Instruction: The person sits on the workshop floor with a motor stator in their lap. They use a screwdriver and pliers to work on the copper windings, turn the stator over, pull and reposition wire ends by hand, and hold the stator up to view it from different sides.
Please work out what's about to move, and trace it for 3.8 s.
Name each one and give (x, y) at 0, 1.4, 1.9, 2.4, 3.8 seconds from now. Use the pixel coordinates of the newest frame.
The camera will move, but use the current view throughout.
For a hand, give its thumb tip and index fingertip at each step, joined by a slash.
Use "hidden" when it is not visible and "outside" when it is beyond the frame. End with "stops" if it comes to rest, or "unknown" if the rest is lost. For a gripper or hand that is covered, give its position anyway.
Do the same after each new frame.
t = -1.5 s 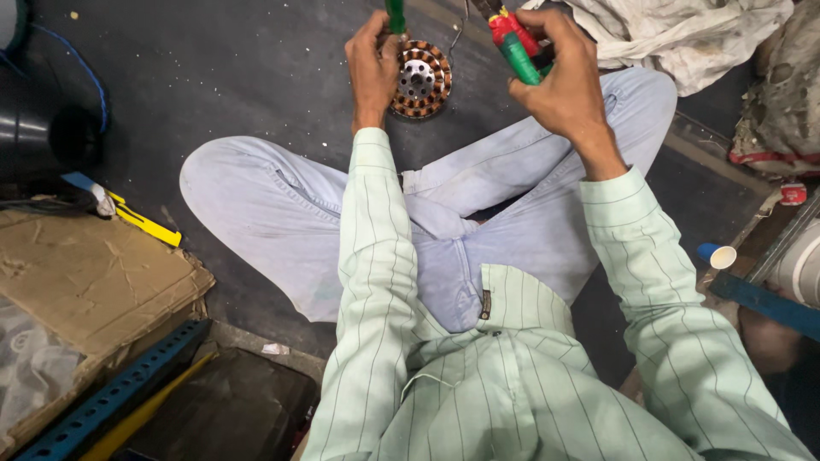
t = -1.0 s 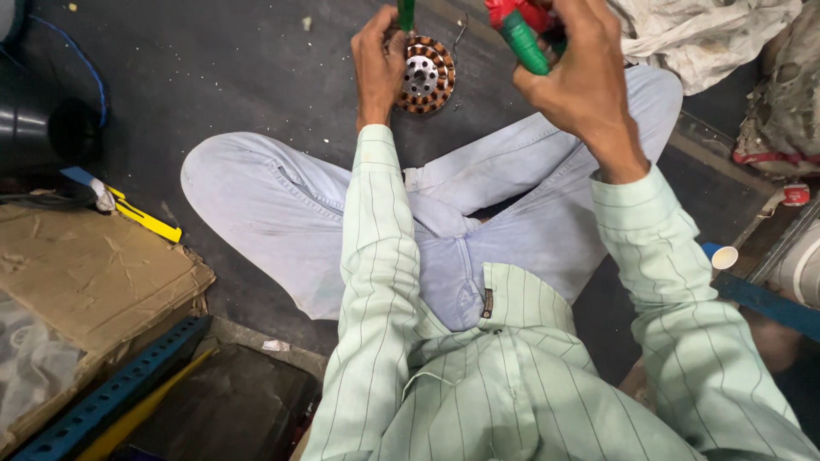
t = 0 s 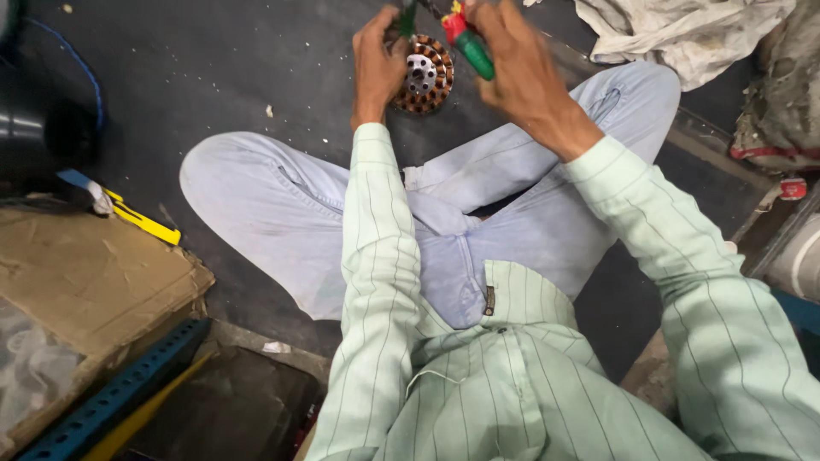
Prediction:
copper-wound motor stator: (420, 74) (420, 74) (412, 64) (412, 62) (411, 38)
green-handled screwdriver: (405, 31) hidden outside (304, 12) (322, 92)
red and green pliers: hidden (510, 110) (506, 84) stops
right hand: (494, 61)/(478, 20) (466, 96)/(483, 56) (384, 101)/(403, 21) (388, 104)/(403, 24) (465, 97)/(469, 59)

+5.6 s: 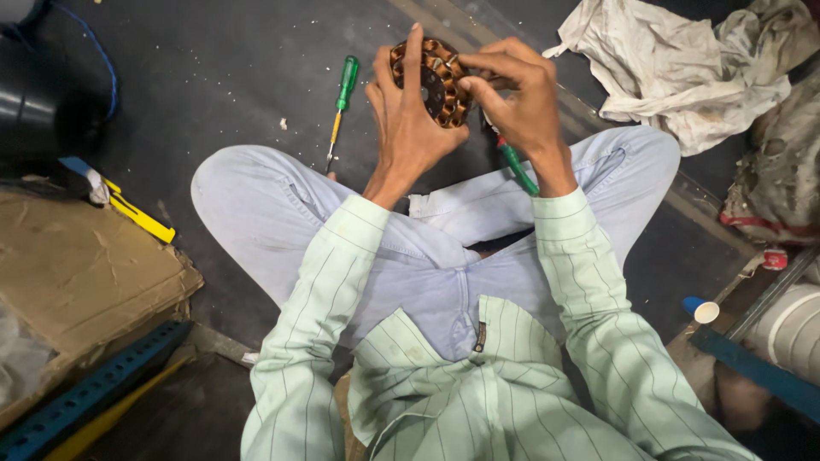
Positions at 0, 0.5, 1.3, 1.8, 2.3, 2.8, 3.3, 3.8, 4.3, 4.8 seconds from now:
copper-wound motor stator: (429, 82) (429, 77) (432, 78) (434, 80) (440, 80) (434, 80) (449, 81) (448, 80) (420, 87) (412, 89)
left hand: (461, 124)/(414, 25) (453, 118)/(422, 23) (455, 118)/(429, 28) (457, 120)/(428, 27) (462, 120)/(438, 27) (459, 121)/(433, 29) (478, 115)/(442, 29) (400, 59)/(419, 36) (375, 62)/(413, 39) (373, 66)/(403, 33)
right hand: (465, 82)/(465, 54) (485, 90)/(485, 78) (483, 90)/(484, 79) (490, 82)/(492, 79) (494, 82)/(495, 87) (496, 89)/(498, 88) (471, 99)/(479, 69) (464, 120)/(483, 93) (428, 142)/(450, 113) (448, 135)/(447, 120)

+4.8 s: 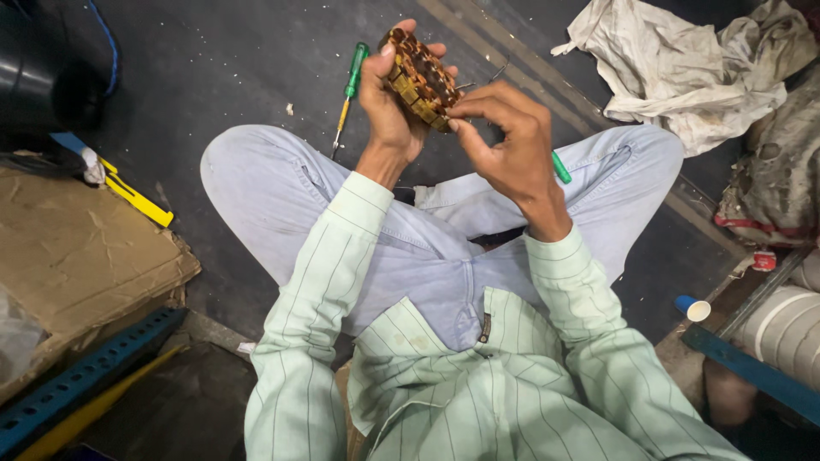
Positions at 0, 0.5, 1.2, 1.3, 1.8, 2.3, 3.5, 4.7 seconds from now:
copper-wound motor stator: (420, 79) (422, 84) (406, 68) (404, 69) (401, 70) (401, 75) (403, 75) (393, 70)
left hand: (383, 54)/(413, 23) (376, 56)/(419, 23) (342, 43)/(396, 8) (341, 42)/(395, 8) (344, 43)/(388, 13) (347, 42)/(380, 24) (349, 42)/(395, 30) (328, 41)/(382, 29)
right hand: (457, 126)/(457, 111) (458, 121)/(467, 114) (435, 134)/(437, 108) (430, 125)/(431, 105) (418, 140)/(420, 133) (423, 138)/(426, 132) (455, 111)/(457, 104) (443, 141)/(444, 136)

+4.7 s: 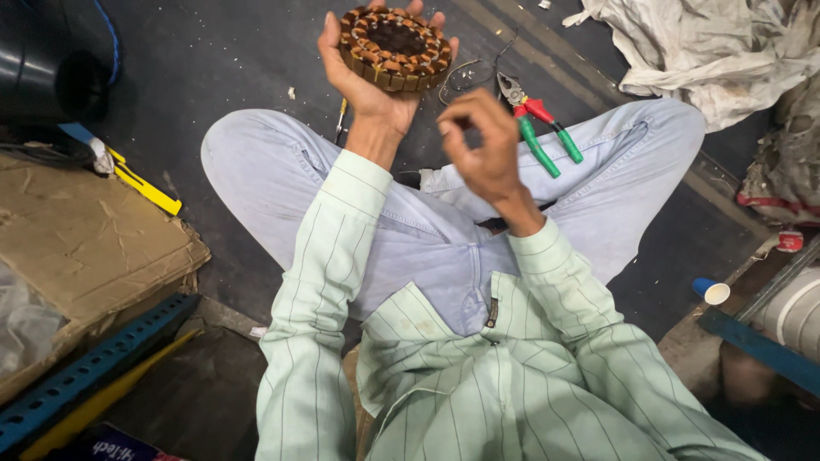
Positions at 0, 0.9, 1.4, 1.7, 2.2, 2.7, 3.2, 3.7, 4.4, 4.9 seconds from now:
copper-wound motor stator: (395, 47) (397, 49) (388, 46) (389, 50) (395, 60) (393, 60) (401, 60) (409, 61) (421, 71) (419, 71)
left hand: (326, 20)/(382, 4) (336, 21)/(363, 14) (360, 19)/(344, 18) (363, 15)/(347, 17) (339, 16)/(369, 33) (340, 15)/(372, 35) (349, 18)/(379, 37) (359, 15)/(387, 31) (397, 22)/(417, 28) (395, 21)/(418, 34)
right hand: (448, 121)/(449, 116) (431, 99)/(429, 97) (442, 110)/(444, 84) (518, 43)/(534, 29) (476, 78)/(478, 69) (426, 86)/(432, 73) (435, 90)/(442, 65) (444, 62)/(450, 61) (446, 55)/(454, 56) (462, 62)/(463, 63)

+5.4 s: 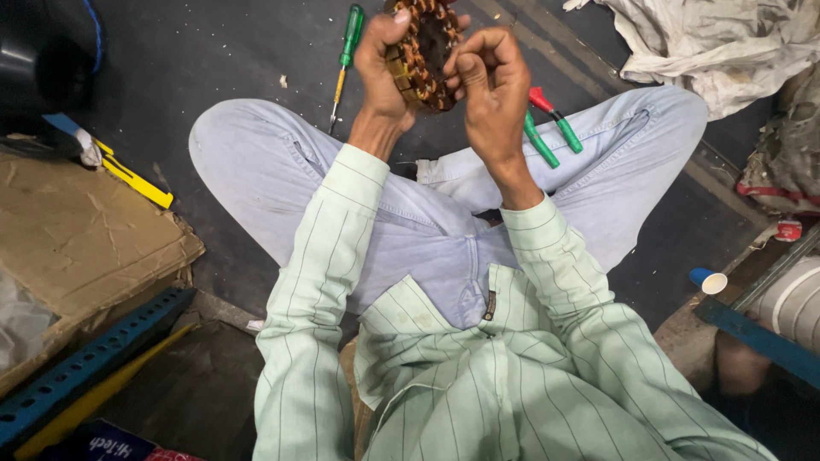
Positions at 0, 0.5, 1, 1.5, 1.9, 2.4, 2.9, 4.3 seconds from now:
copper-wound motor stator: (424, 53) (400, 43) (393, 45) (389, 47) (385, 46) (399, 44) (402, 45) (402, 50)
left hand: (394, 15)/(454, 13) (343, 8)/outside (333, 14)/(369, 9) (329, 15)/(368, 16) (321, 13)/(361, 20) (344, 4)/(378, 18) (344, 4)/(386, 16) (350, 3)/(374, 19)
right hand: (463, 50)/(465, 53) (477, 62)/(484, 49) (439, 85)/(443, 82) (431, 88)/(436, 82) (432, 84)/(435, 81) (447, 66)/(452, 67) (468, 52)/(475, 44) (463, 66)/(492, 65)

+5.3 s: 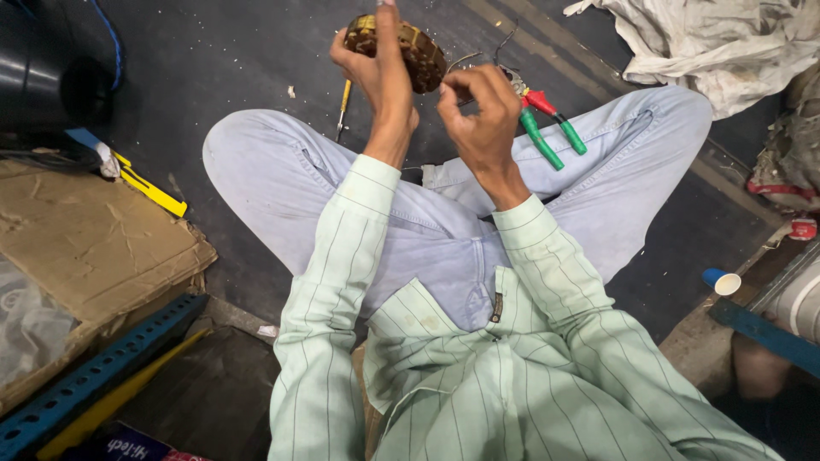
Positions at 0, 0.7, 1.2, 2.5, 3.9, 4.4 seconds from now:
copper-wound motor stator: (398, 53) (407, 58) (410, 59) (408, 68) (393, 56) (403, 47)
left hand: (386, 12)/(353, 30) (378, 11)/(370, 23) (382, 11)/(374, 23) (369, 15)/(383, 23) (338, 17)/(369, 22) (336, 11)/(399, 1)
right hand: (449, 83)/(453, 77) (462, 89)/(465, 61) (456, 79)/(450, 68) (445, 87)/(450, 54) (497, 54)/(493, 52) (478, 83)/(481, 52)

